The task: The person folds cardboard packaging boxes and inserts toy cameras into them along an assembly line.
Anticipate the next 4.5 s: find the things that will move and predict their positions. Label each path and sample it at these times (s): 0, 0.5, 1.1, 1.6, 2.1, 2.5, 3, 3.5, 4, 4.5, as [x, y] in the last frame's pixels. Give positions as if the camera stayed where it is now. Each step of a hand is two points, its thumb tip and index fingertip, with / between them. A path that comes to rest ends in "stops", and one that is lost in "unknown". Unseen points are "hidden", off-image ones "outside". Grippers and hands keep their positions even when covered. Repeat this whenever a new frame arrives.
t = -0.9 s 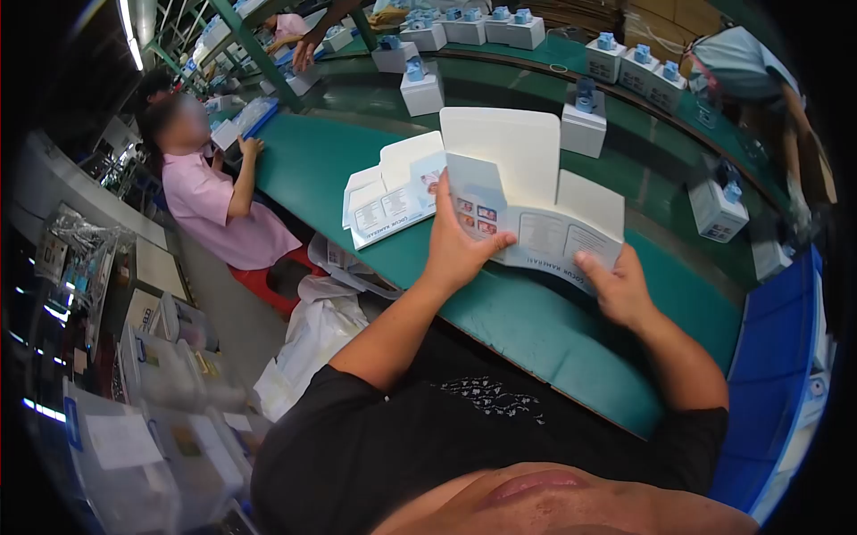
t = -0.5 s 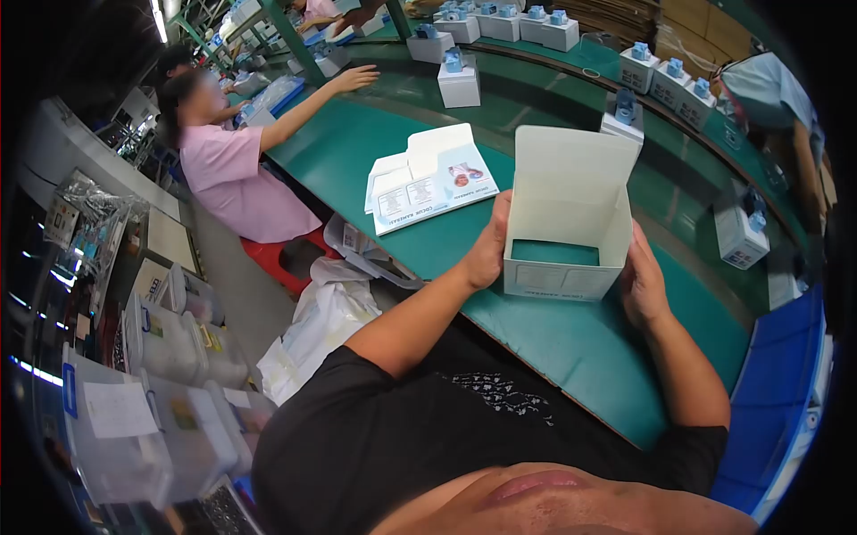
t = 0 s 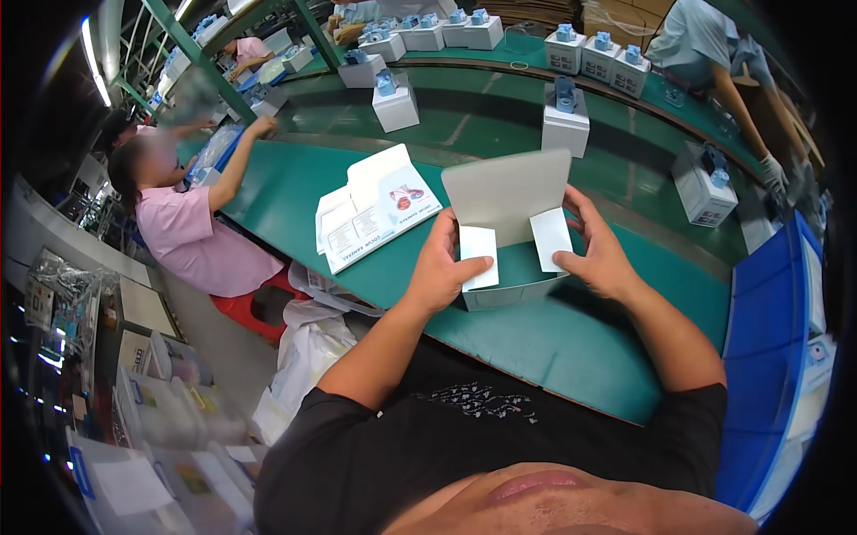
printed cardboard packaging box: [512, 247] [512, 261] [526, 268] [511, 258] [509, 254] [514, 260] [503, 245] [411, 223] [436, 202] [434, 186]
white insert with blue toy camera: [565, 120] [565, 120] [565, 120] [565, 120] [565, 120] [565, 120] [565, 120] [562, 122] [505, 167] [497, 155]
left hand: [484, 263]/[477, 213] [487, 257]/[480, 211] [495, 293]/[509, 246] [493, 291]/[517, 255] [484, 284]/[505, 250] [488, 298]/[512, 253] [489, 279]/[485, 204] [373, 232]/[392, 209] [407, 213]/[426, 185] [411, 197]/[426, 174]
right hand: [559, 255]/[555, 196] [565, 264]/[545, 206] [566, 295]/[547, 253] [555, 289]/[529, 266] [543, 282]/[517, 257] [545, 293]/[522, 260] [574, 193]/[593, 147] [574, 139]/[587, 140] [527, 212]/[535, 177] [513, 195]/[518, 160]

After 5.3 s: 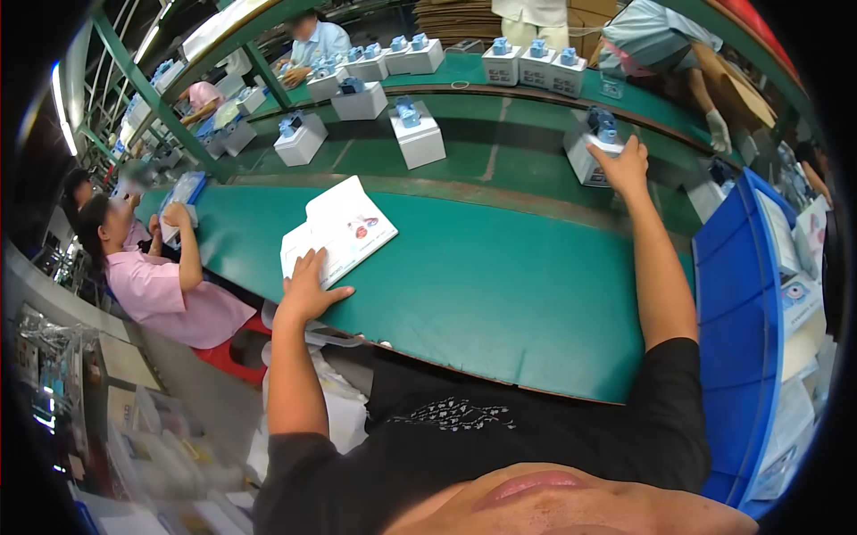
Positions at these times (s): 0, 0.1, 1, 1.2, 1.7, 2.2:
printed cardboard packaging box: [340, 233] [340, 233] [340, 233] [340, 233] [340, 233] [414, 217]
left hand: [347, 288]/[321, 248] [344, 287]/[319, 250] [334, 284]/[315, 256] [322, 292]/[303, 264] [315, 283]/[293, 241] [394, 304]/[396, 242]
right hand: [603, 144]/[631, 127] [600, 124]/[636, 99] unknown

